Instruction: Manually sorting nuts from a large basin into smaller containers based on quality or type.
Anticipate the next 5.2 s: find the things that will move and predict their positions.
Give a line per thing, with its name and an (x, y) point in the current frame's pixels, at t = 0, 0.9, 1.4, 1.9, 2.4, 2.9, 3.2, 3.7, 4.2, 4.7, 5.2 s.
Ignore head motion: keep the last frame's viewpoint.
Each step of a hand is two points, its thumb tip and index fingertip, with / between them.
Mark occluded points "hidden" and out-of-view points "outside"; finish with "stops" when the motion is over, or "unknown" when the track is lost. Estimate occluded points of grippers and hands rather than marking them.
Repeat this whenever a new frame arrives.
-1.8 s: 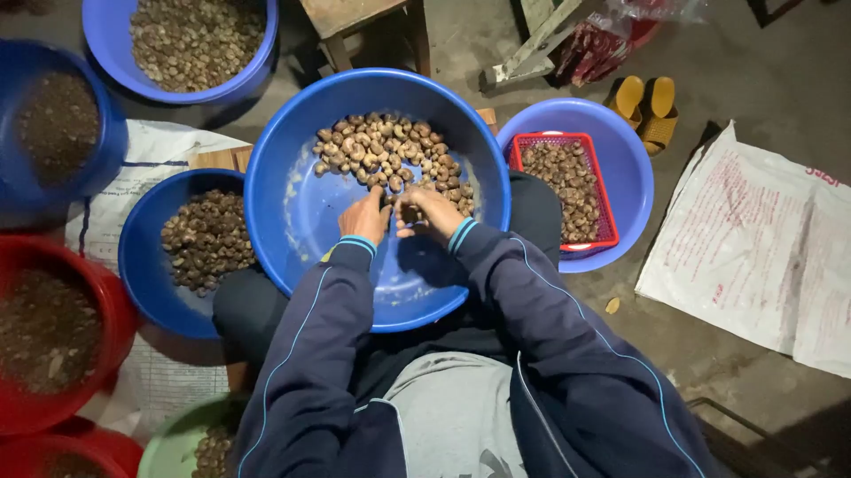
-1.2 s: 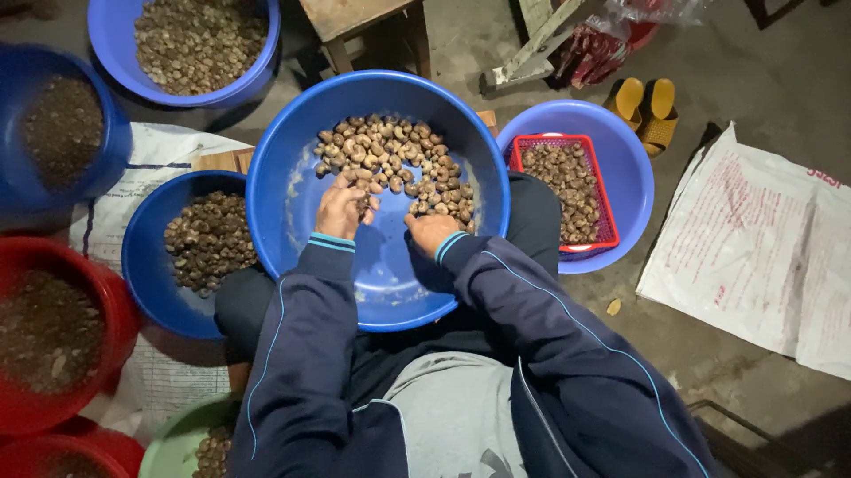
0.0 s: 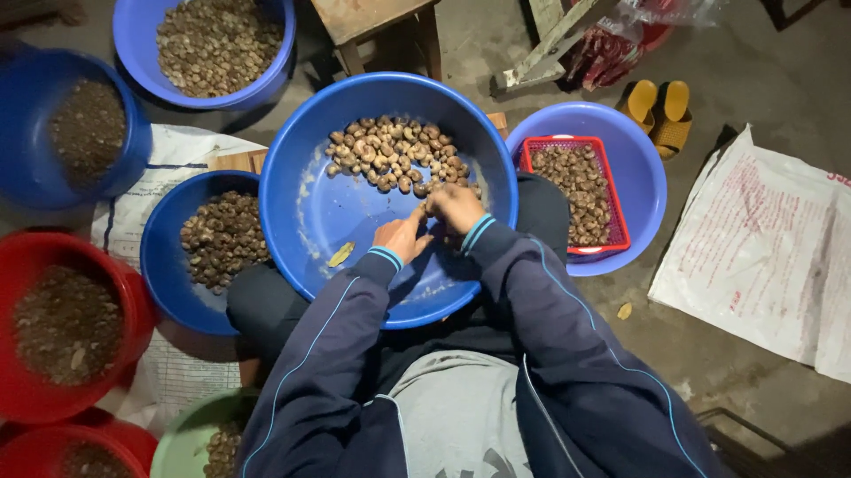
handful of brown nuts: (436, 212) (444, 209) hidden hidden hidden (430, 226) (448, 205) (451, 208) (453, 212) (455, 215) (442, 210)
left hand: (427, 237)/(420, 213) (438, 257)/(437, 247) (391, 205)/(398, 197) (401, 201)/(396, 211) (400, 202)/(400, 202) (411, 215)/(409, 213) (431, 255)/(431, 246) (434, 243)/(432, 226) (429, 244)/(426, 237) (434, 254)/(439, 236) (437, 256)/(432, 248)
right hand: (428, 200)/(433, 205) (444, 211)/(451, 210) (446, 231)/(449, 230) (446, 243)/(443, 242) (448, 244)/(446, 246) (419, 200)/(417, 214) (437, 172)/(439, 192) (447, 223)/(453, 229) (446, 239)/(450, 236) (448, 191)/(441, 188) (426, 203)/(438, 216)

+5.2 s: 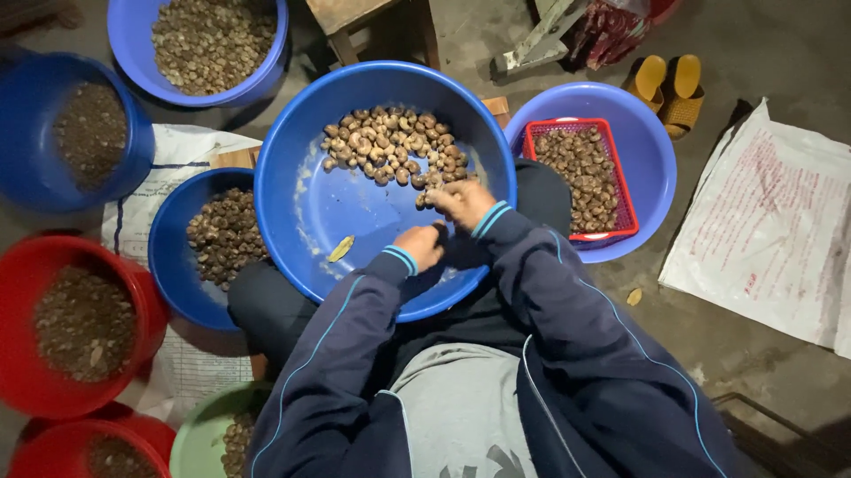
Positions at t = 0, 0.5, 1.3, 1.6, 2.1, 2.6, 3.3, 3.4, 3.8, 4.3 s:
handful of brown nuts: (445, 202) (412, 203) (554, 152) (599, 191) hidden hidden hidden hidden hidden hidden
small bunch of brown nuts: hidden hidden hidden hidden hidden hidden hidden (401, 206) (423, 209) (402, 201)
left hand: (442, 249)/(437, 240) (426, 201)/(422, 187) (380, 206)/(378, 198) (379, 208)/(377, 197) (412, 210)/(413, 198) (388, 211)/(383, 194) (401, 212)/(406, 204) (409, 213)/(411, 197) (427, 215)/(424, 200) (417, 198)/(408, 202)
right hand: (429, 195)/(441, 208) (419, 165)/(402, 183) (578, 116)/(553, 135) (619, 162)/(606, 173) (588, 155)/(592, 153) (428, 209)/(422, 198) (428, 203)/(429, 200) (433, 211)/(434, 200) (432, 190)/(436, 209) (450, 212)/(450, 213)

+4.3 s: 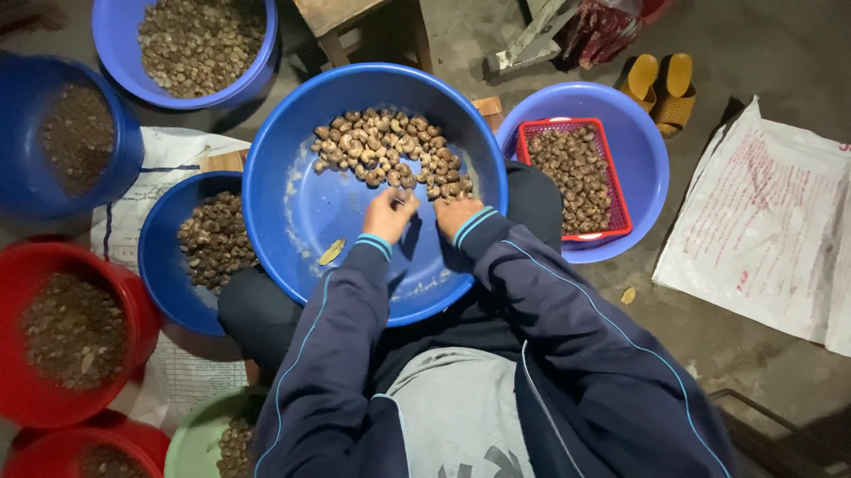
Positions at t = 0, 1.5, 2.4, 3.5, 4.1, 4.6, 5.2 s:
handful of brown nuts: hidden (449, 177) hidden hidden (436, 208) (445, 198) (432, 194)
small bunch of brown nuts: (398, 200) hidden (394, 213) (408, 237) (404, 190) (404, 189) hidden
left hand: (412, 197)/(403, 201) (437, 232)/(440, 232) (399, 187)/(405, 194) (417, 235)/(414, 236) (404, 194)/(398, 180) (398, 195)/(392, 178) (438, 186)/(440, 173)
right hand: (446, 210)/(446, 211) (435, 181)/(440, 178) (447, 214)/(452, 216) (445, 208)/(447, 211) (428, 189)/(422, 185) (440, 161)/(437, 177) (432, 161)/(431, 171)

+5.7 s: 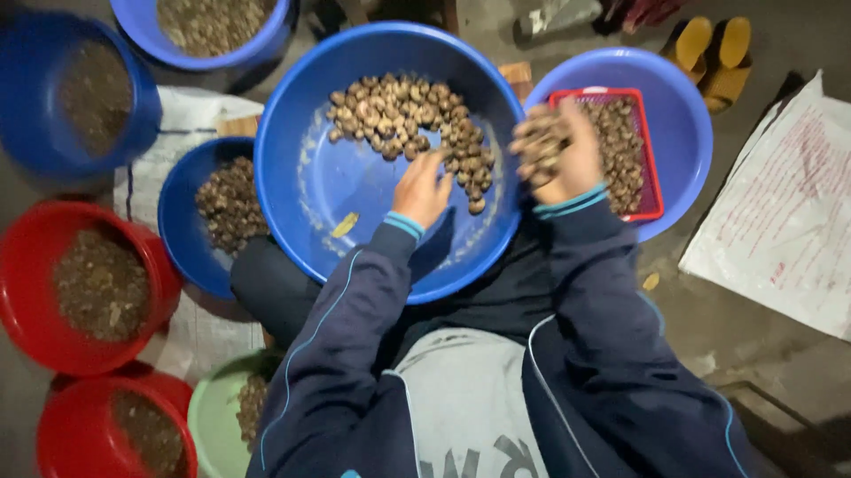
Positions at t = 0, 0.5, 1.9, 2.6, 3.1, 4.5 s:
handful of brown nuts: (541, 143) (624, 176) hidden hidden hidden hidden
small bunch of brown nuts: hidden hidden hidden (430, 160) (437, 170) (399, 150)
left hand: (449, 178)/(446, 154) (432, 192)/(446, 179) (422, 176)/(420, 167) (431, 152)/(436, 160) (441, 175)/(434, 172) (405, 149)/(402, 149)
right hand: (572, 95)/(537, 113) (660, 155)/(632, 153) (447, 171)/(438, 164) (454, 123)/(456, 137) (457, 156)/(467, 147) (455, 161)/(461, 140)

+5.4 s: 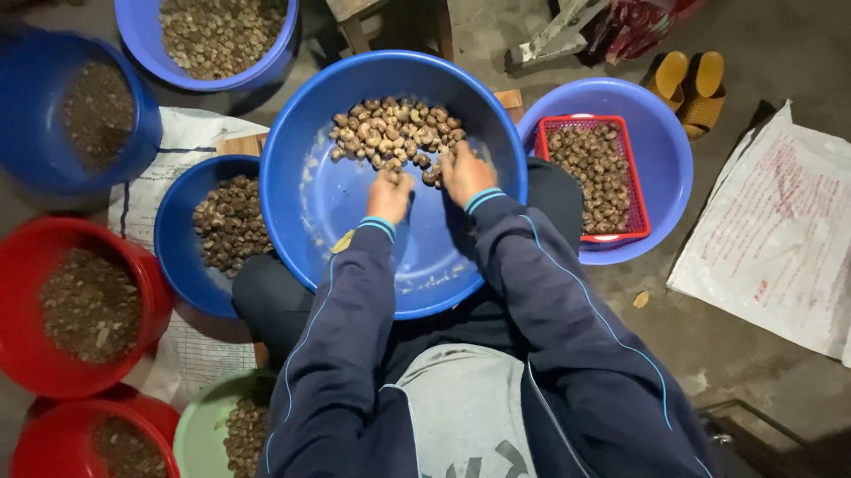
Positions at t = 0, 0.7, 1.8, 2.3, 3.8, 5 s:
handful of brown nuts: (444, 165) hidden hidden hidden hidden (432, 185)
small bunch of brown nuts: (395, 178) (382, 188) (383, 181) (388, 190) (389, 200) (398, 182)
left hand: (406, 177)/(397, 180) (376, 160)/(381, 175) (390, 188)/(383, 178) (398, 191)/(386, 195) (387, 176)/(387, 178) (399, 184)/(395, 173)
right hand: (442, 158)/(455, 156) (435, 190)/(446, 180) (433, 190)/(437, 177) (432, 188)/(439, 175) (422, 194)/(428, 181) (423, 152)/(423, 163)

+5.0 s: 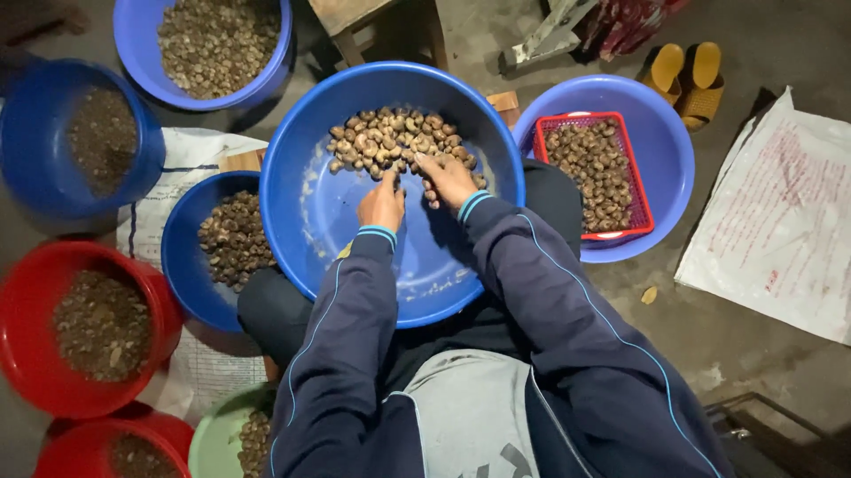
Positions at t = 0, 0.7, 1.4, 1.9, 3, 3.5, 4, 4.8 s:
handful of brown nuts: (431, 189) (411, 199) (405, 196) (406, 198) (410, 199) (542, 154) (604, 203) hidden
small bunch of brown nuts: (396, 187) (374, 180) hidden hidden hidden hidden hidden hidden
left hand: (398, 189)/(393, 178) (378, 170)/(381, 167) (399, 181)/(398, 168) (385, 188)/(380, 172) (375, 189)/(374, 179) (432, 205)/(433, 190) (442, 217)/(440, 206) (364, 192)/(367, 174)
right hand: (420, 156)/(421, 167) (411, 155)/(395, 188) (409, 163)/(400, 188) (400, 153)/(386, 181) (396, 169)/(396, 178) (555, 118)/(533, 116) (615, 182)/(608, 190) (433, 148)/(429, 132)

